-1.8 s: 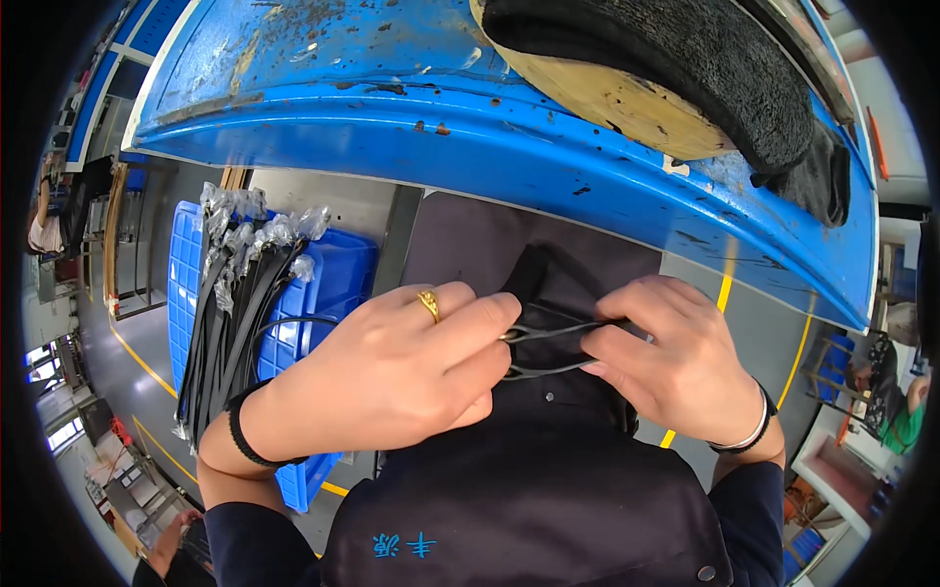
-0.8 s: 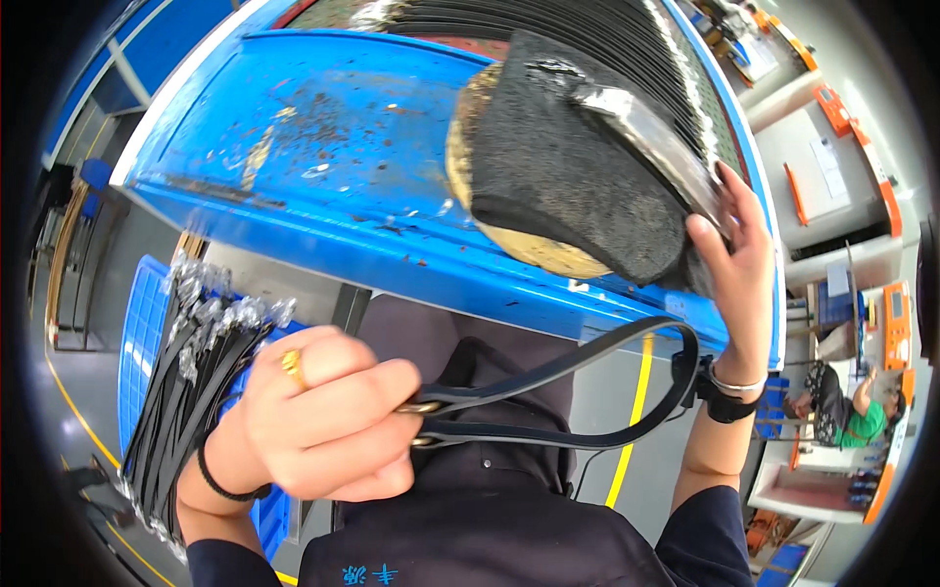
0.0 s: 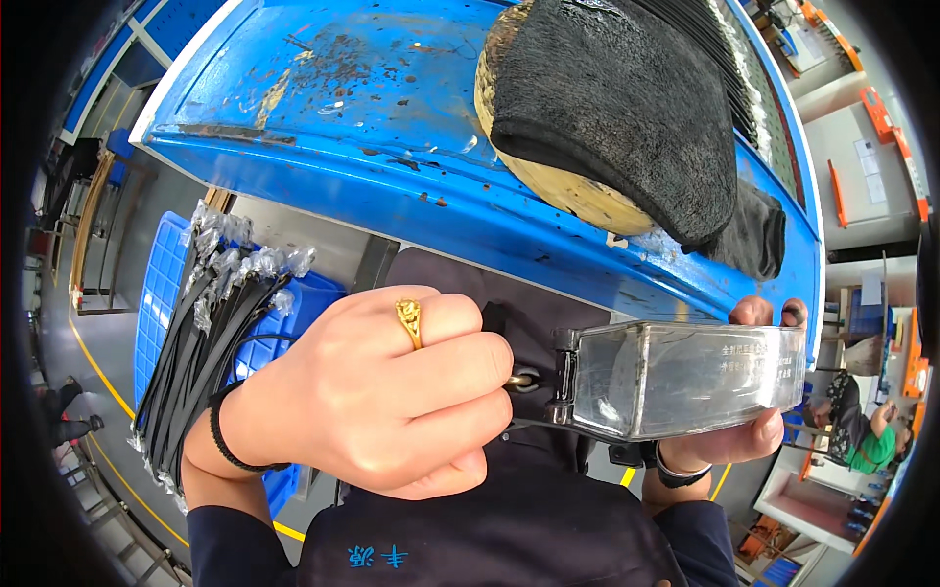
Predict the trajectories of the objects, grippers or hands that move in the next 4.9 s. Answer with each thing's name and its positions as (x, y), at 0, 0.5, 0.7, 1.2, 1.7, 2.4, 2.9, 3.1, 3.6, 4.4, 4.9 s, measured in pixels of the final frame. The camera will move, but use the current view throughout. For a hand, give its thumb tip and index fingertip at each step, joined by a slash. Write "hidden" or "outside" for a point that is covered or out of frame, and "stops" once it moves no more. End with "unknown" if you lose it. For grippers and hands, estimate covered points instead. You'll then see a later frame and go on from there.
black leather strap with brass rings: (540, 384) (534, 399) (537, 384) (671, 305) (664, 319) (673, 325) (684, 354) (687, 330) (705, 314) (667, 343) (606, 365)
clear plastic edge-paint roller box: (683, 379) (676, 387) (682, 387) (706, 388) (695, 389) (721, 393) (700, 74) (717, 108) stops
left hand: (452, 413)/(454, 404) (463, 421)/(462, 406) (451, 415)/(452, 404) (454, 412)/(434, 402) (446, 414)/(434, 405) (449, 416)/(425, 391) (428, 405)/(423, 390) (442, 398)/(433, 390) (498, 400)/(494, 394) (477, 401)/(465, 390) (495, 418)/(462, 400)
right hand: (778, 416)/(779, 291) (766, 445)/(781, 300) (770, 437)/(786, 308) (787, 423)/(797, 304) (780, 433)/(796, 303) (819, 427)/(821, 298) (748, 124)/(756, 100) (780, 196)/(800, 158) (581, 474)/(581, 424) (745, 279)/(748, 242) (583, 489)/(558, 392)

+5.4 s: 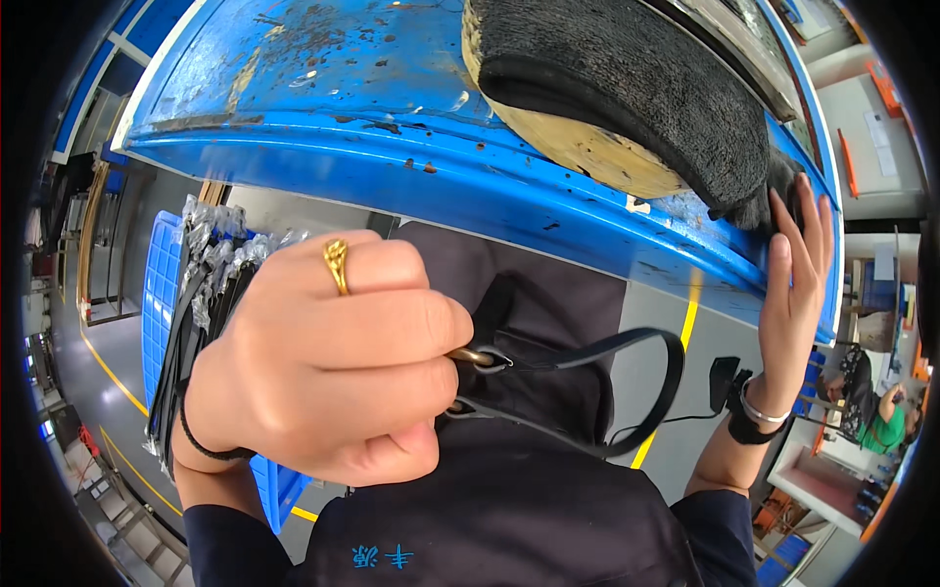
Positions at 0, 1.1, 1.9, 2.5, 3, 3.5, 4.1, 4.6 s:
black leather strap with brass rings: (674, 352) (697, 360) (659, 381) (758, 413) hidden hidden hidden (902, 204)
clear plastic edge-paint roller box: (737, 53) (737, 53) (737, 53) (737, 53) (737, 53) (701, 13) (916, 312) (844, 412)
left hand: (402, 396)/(411, 381) (456, 427)/(423, 414) (487, 449)/(429, 420) (307, 405)/(307, 375) (62, 250)/(96, 212) (102, 216)/(116, 207) (298, 266)/(298, 208) (542, 400)/(613, 374)
right hand: (783, 234)/(779, 197) (791, 264)/(761, 223) (712, 425)/(676, 315) (762, 227)/(773, 194) (804, 214)/(814, 183) (762, 121)/(780, 71) unknown

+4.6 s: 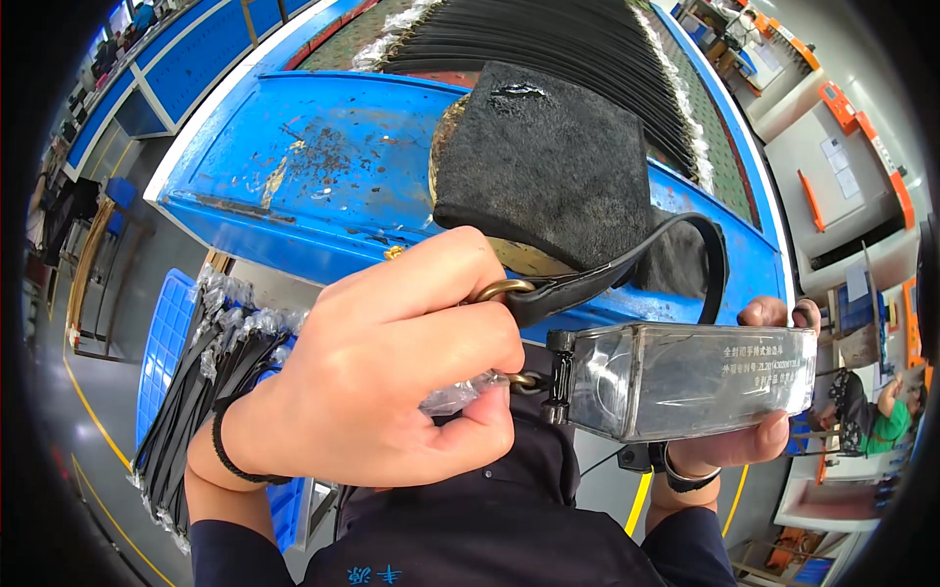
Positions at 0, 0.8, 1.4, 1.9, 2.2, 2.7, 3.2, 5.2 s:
black leather strap with brass rings: (708, 230) (713, 219) (706, 210) (731, 191) outside (549, 3) (631, 19) (716, 129)
clear plastic edge-paint roller box: (683, 382) (672, 385) (701, 384) (841, 348) (671, 142) (633, 151) stops
left hand: (465, 388)/(495, 365) (453, 394)/(487, 376) (439, 390)/(467, 362) (405, 362)/(400, 334) (244, 279)/(253, 269) (396, 342)/(386, 319) (432, 370)/(438, 370) (416, 413)/(388, 372)
right hand: (789, 419)/(794, 291) (785, 414)/(782, 282) (795, 419)/(802, 302) (836, 361)/(824, 282) (748, 193)/(741, 159) (691, 285)/(697, 256) (506, 443)/(501, 385) (798, 334)/(785, 289)

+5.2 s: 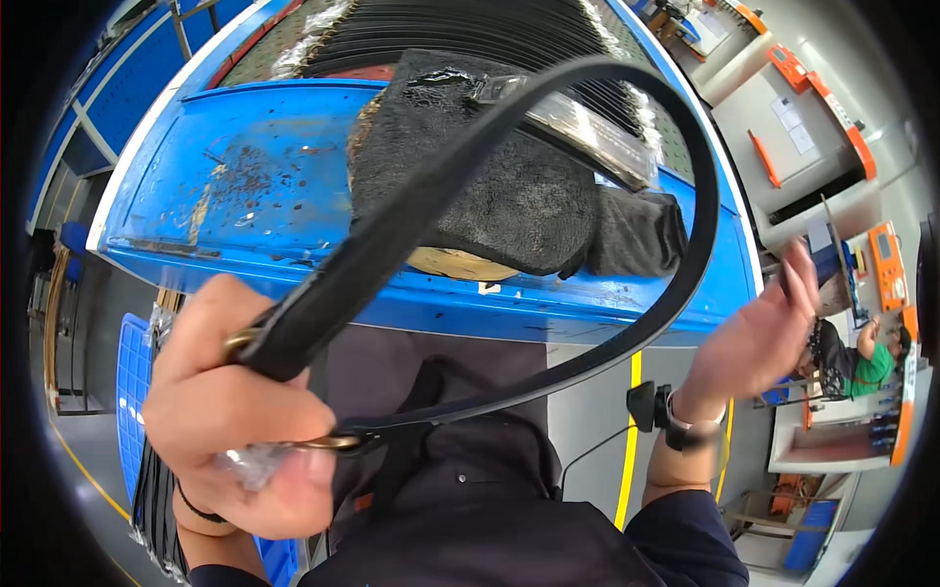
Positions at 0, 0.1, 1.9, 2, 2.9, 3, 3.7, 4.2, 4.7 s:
black leather strap with brass rings: (668, 95) (670, 73) (753, 264) (754, 281) (730, 368) (674, 363) (561, 369) (628, 354) (576, 404)
left hand: (354, 464)/(317, 422) (341, 457)/(311, 418) (383, 469)/(362, 464) (401, 465)/(362, 464) (475, 398)/(482, 427) (467, 391)/(476, 431) (454, 483)/(432, 425) (362, 452)/(371, 430) (360, 464)/(355, 446)
right hand: (773, 311)/(754, 263) (739, 265)/(729, 227) (733, 268)/(730, 227) (665, 259)/(668, 228) (641, 466)/(679, 403) (580, 436)/(622, 380) (565, 404)/(577, 381) (671, 242)/(671, 185) (664, 178)/(671, 142)

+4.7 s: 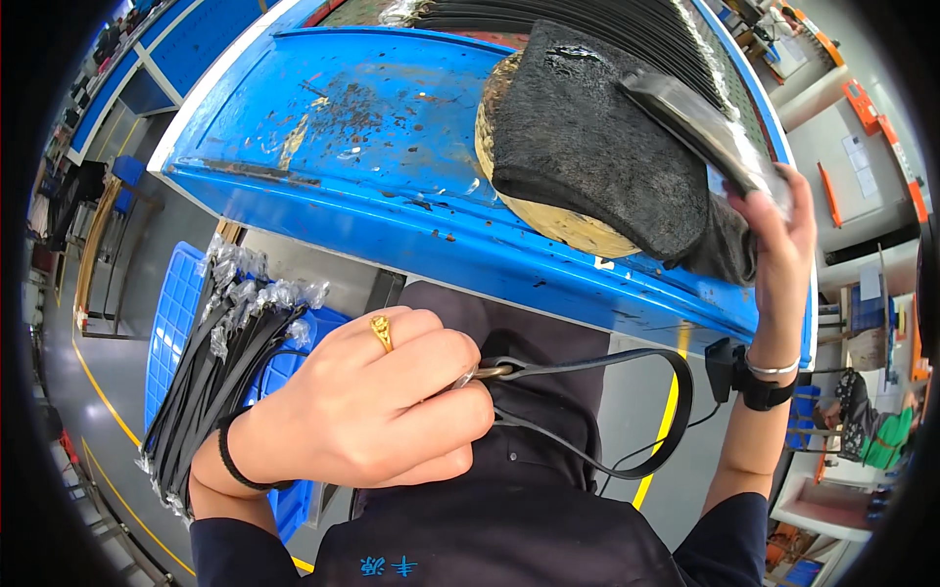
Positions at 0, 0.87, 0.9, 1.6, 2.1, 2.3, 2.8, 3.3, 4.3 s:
black leather strap with brass rings: (683, 384) (617, 470) (616, 470) (629, 450) (562, 403) (547, 399) (692, 366) (691, 368) (696, 334)
clear plastic edge-paint roller box: (705, 135) (679, 381) (678, 382) (697, 385) (696, 395) (690, 393) (756, 176) (676, 125) (676, 125)
left hand: (449, 423)/(454, 402) (477, 442)/(480, 420) (476, 442)/(479, 419) (470, 426)/(468, 409) (476, 422)/(468, 439) (474, 422)/(468, 442) (441, 417)/(442, 431) (440, 418)/(447, 438) (504, 416)/(509, 416)
right hand: (764, 192)/(769, 160) (785, 413)/(781, 294) (784, 415)/(782, 296) (793, 420)/(800, 317) (806, 410)/(796, 291) (801, 408)/(793, 290) (843, 243)/(811, 177) (758, 183)/(759, 152) (577, 505)/(570, 425)

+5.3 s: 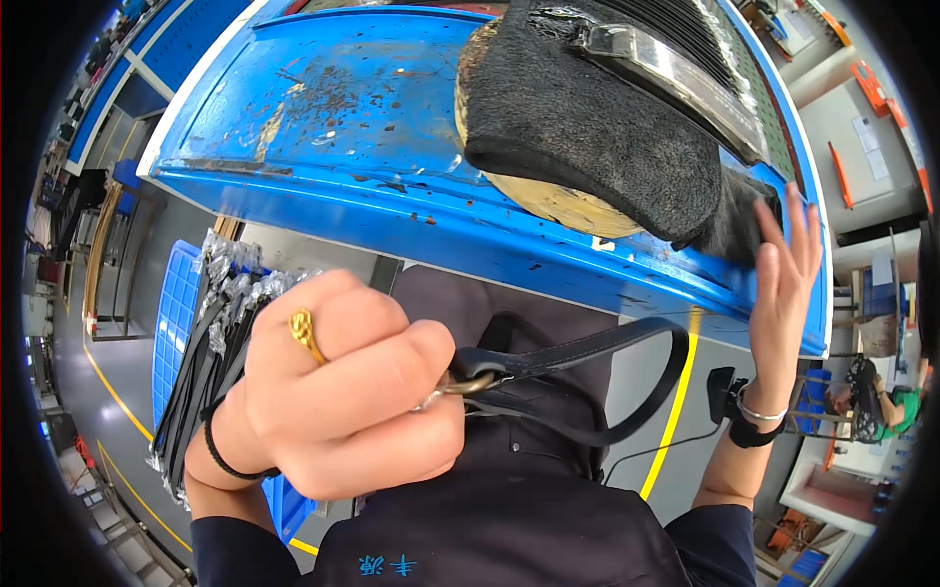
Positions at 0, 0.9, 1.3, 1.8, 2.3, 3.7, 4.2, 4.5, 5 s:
black leather strap with brass rings: (679, 335) (690, 398) (685, 379) (577, 407) (571, 409) (710, 424) (689, 408) (702, 427) (814, 111)
left hand: (450, 410)/(413, 404) (467, 444)/(430, 429) (483, 446)/(426, 438) (512, 460)/(451, 445) (497, 437)/(447, 446) (446, 440)/(430, 428) (451, 452)/(431, 443) (434, 453)/(423, 448) (239, 314)/(245, 288)
right hand: (773, 247)/(767, 209) (663, 476)/(660, 410) (780, 249)/(766, 229) (639, 533)/(587, 434) (628, 532)/(579, 430) (776, 277)/(754, 242) (636, 529)/(612, 407) (708, 439)/(692, 298) (748, 252)/(754, 226)

